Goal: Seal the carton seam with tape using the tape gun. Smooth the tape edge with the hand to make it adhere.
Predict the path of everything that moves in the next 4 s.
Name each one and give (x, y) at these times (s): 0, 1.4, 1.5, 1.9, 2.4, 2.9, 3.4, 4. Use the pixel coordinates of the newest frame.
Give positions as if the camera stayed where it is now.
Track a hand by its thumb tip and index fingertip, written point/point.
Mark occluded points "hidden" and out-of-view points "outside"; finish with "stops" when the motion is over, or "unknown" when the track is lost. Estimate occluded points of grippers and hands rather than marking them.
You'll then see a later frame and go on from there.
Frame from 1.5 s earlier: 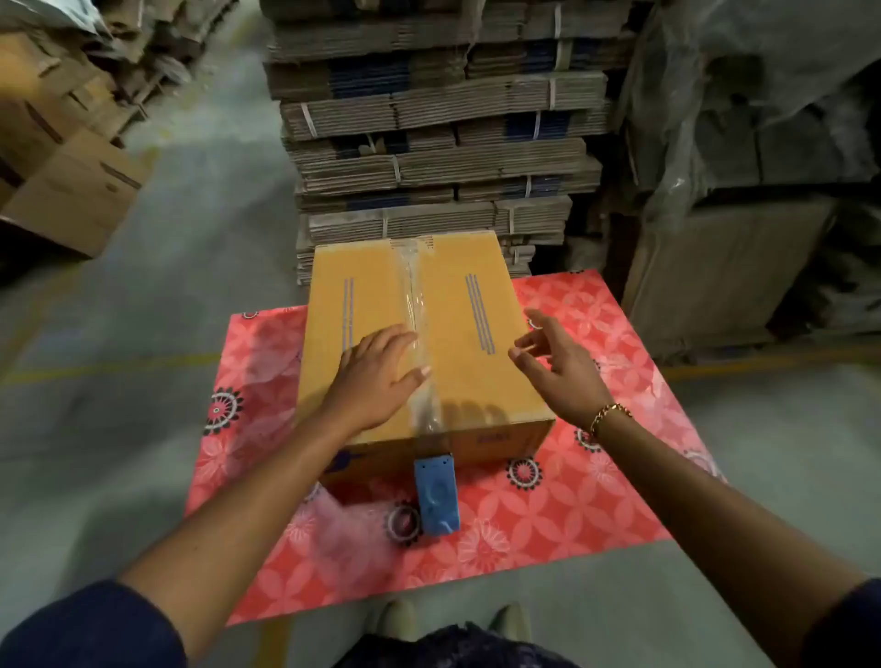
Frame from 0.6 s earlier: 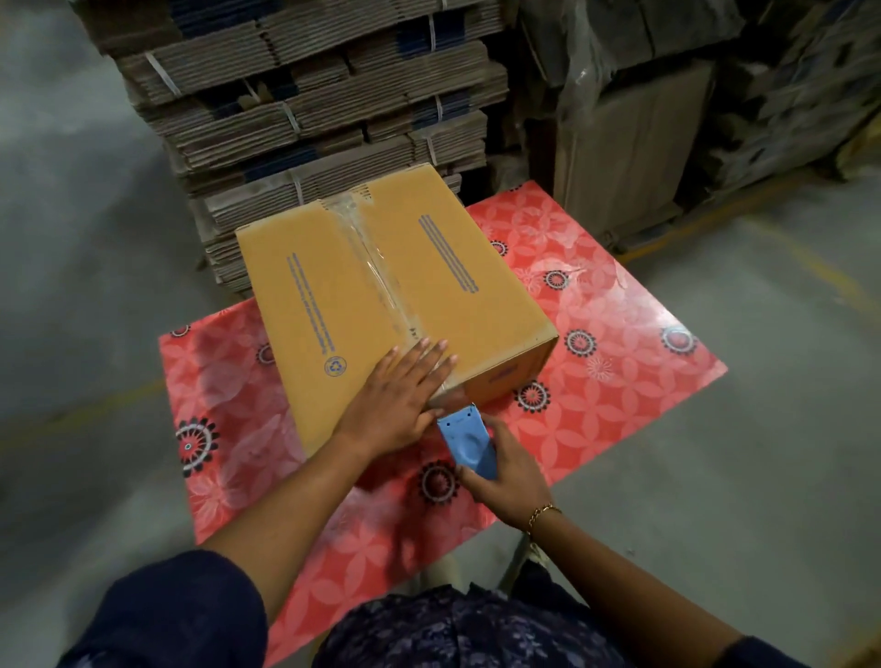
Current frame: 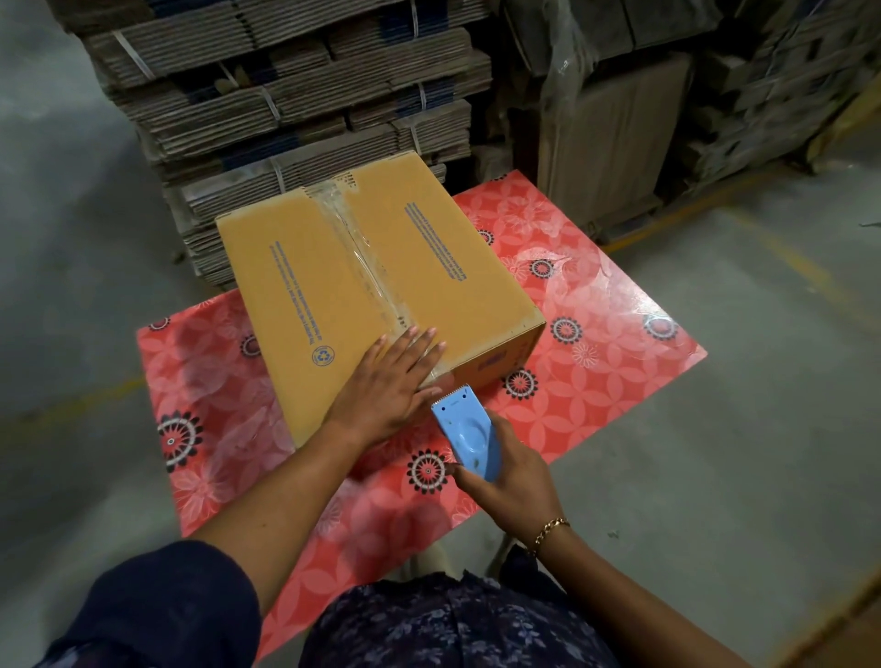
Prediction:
blue tape gun with clear tape roll: (468, 434) (486, 429) (488, 429) (525, 461) (468, 445) stops
left hand: (435, 387)/(437, 341) (428, 388)/(436, 341) (427, 387)/(435, 341) (425, 384)/(435, 340) (428, 389)/(436, 340) (431, 386)/(435, 340) (431, 388)/(438, 341) (441, 399)/(438, 422)
right hand: (455, 466)/(480, 411) (440, 420)/(459, 412) (447, 419)/(462, 409) (522, 491)/(538, 457) (495, 464)/(455, 422) (474, 396)/(465, 398) (468, 400)/(466, 403) (464, 395)/(463, 402)

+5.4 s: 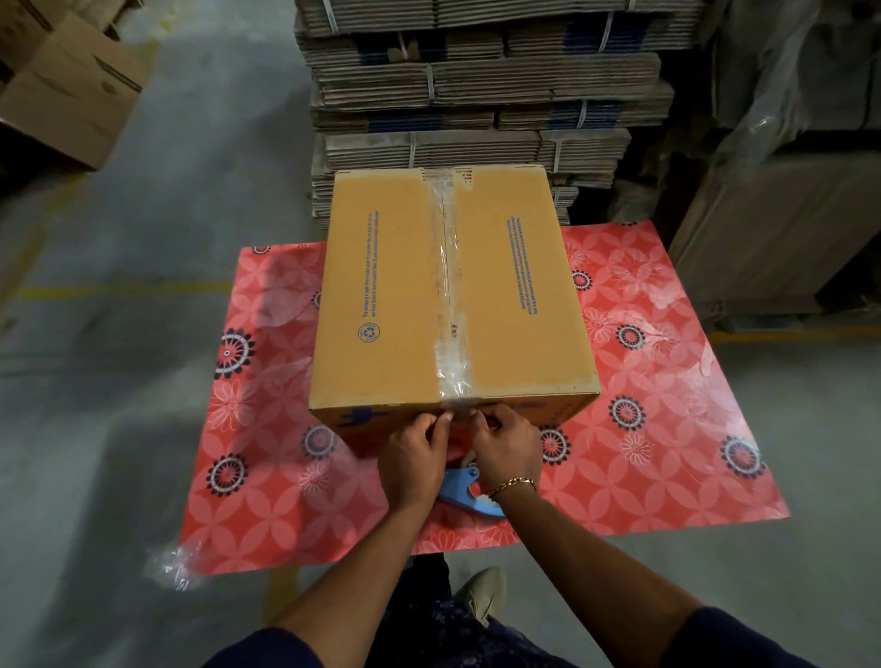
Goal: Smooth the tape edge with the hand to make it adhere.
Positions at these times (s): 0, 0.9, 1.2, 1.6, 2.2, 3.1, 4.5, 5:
blue tape gun with clear tape roll: (471, 489) (471, 489) (471, 489) (471, 489) (471, 489) (471, 489) (471, 489) (484, 457)
left hand: (445, 414)/(434, 441) (460, 391)/(445, 351) (456, 398)/(442, 352) (429, 421)/(444, 351) (432, 412)/(447, 346) (427, 418)/(448, 348) (406, 370)/(395, 338) (416, 356)/(414, 352)
right hand: (478, 411)/(481, 425) (462, 397)/(465, 348) (463, 402)/(464, 348) (476, 403)/(465, 349) (474, 402)/(464, 343) (479, 416)/(470, 386) (512, 451)/(531, 475) (513, 452)/(520, 449)

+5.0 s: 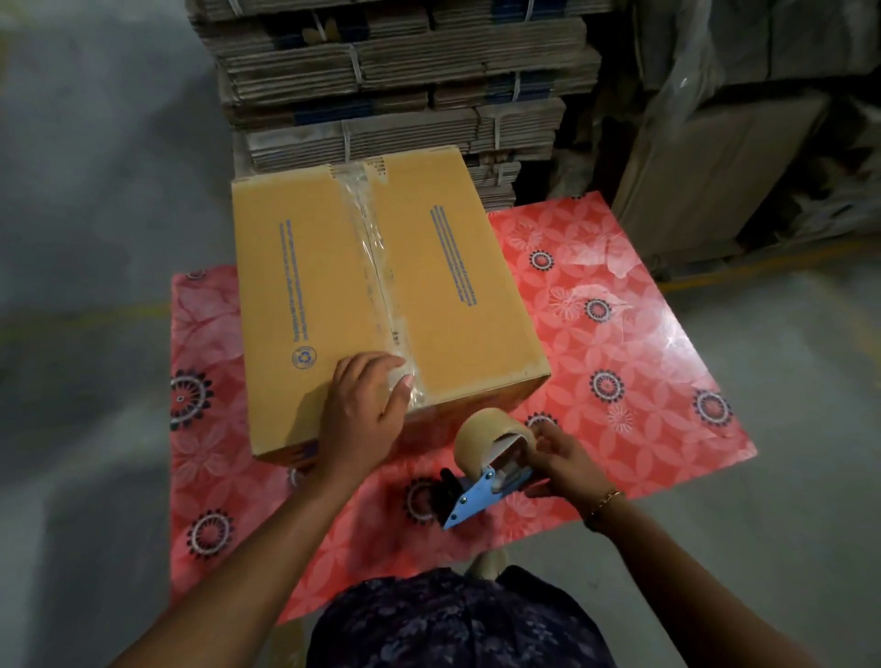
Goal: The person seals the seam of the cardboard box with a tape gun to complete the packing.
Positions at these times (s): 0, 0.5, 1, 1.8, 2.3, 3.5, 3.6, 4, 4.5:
blue tape gun with clear tape roll: (489, 464) (531, 322) (573, 277) (547, 285) (510, 315) (506, 327) stops
left hand: (405, 377)/(401, 372) (517, 316)/(558, 329) (569, 282)/(588, 274) (535, 287)/(581, 289) (495, 322)/(501, 317) (512, 409)/(516, 404) (512, 409)/(515, 405) (523, 406)/(519, 405) (523, 404)/(520, 403)
right hand: (516, 454)/(521, 448) (579, 272)/(556, 237) (638, 373)/(603, 395) (626, 413)/(658, 444) (561, 406)/(572, 425) (565, 376)/(535, 416) (577, 368)/(546, 400) (559, 399)/(557, 383) (552, 392)/(555, 391)

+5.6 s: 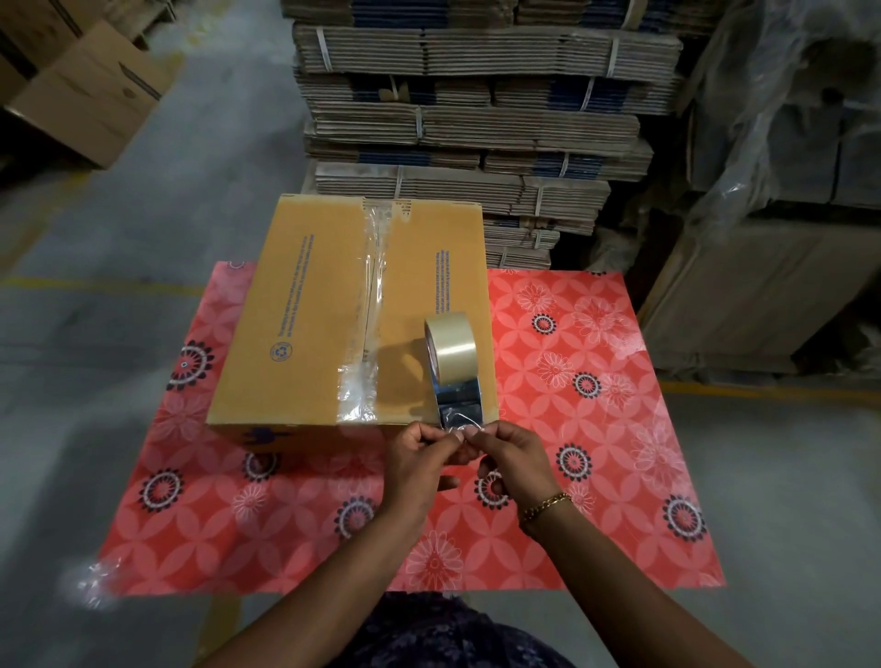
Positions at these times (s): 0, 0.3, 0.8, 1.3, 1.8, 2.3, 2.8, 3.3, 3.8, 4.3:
blue tape gun with clear tape roll: (453, 366) (453, 366) (453, 366) (453, 366) (453, 366) (453, 366) (450, 357) (525, 351) (602, 367) (600, 369)
left hand: (461, 431)/(449, 437) (454, 416)/(467, 444) (458, 424)/(466, 452) (460, 431)/(467, 453) (456, 439)/(457, 457) (445, 440)/(431, 469) (414, 388)/(416, 399) (486, 361)/(486, 353) (508, 380)/(500, 376) (504, 380)/(498, 379)
right hand: (467, 430)/(470, 446) (468, 429)/(469, 444) (470, 419)/(469, 455) (474, 431)/(471, 454) (481, 436)/(473, 446) (492, 440)/(496, 447) (435, 401)/(474, 358) (510, 382)/(534, 363) (586, 382)/(588, 379) (585, 397)/(584, 392)

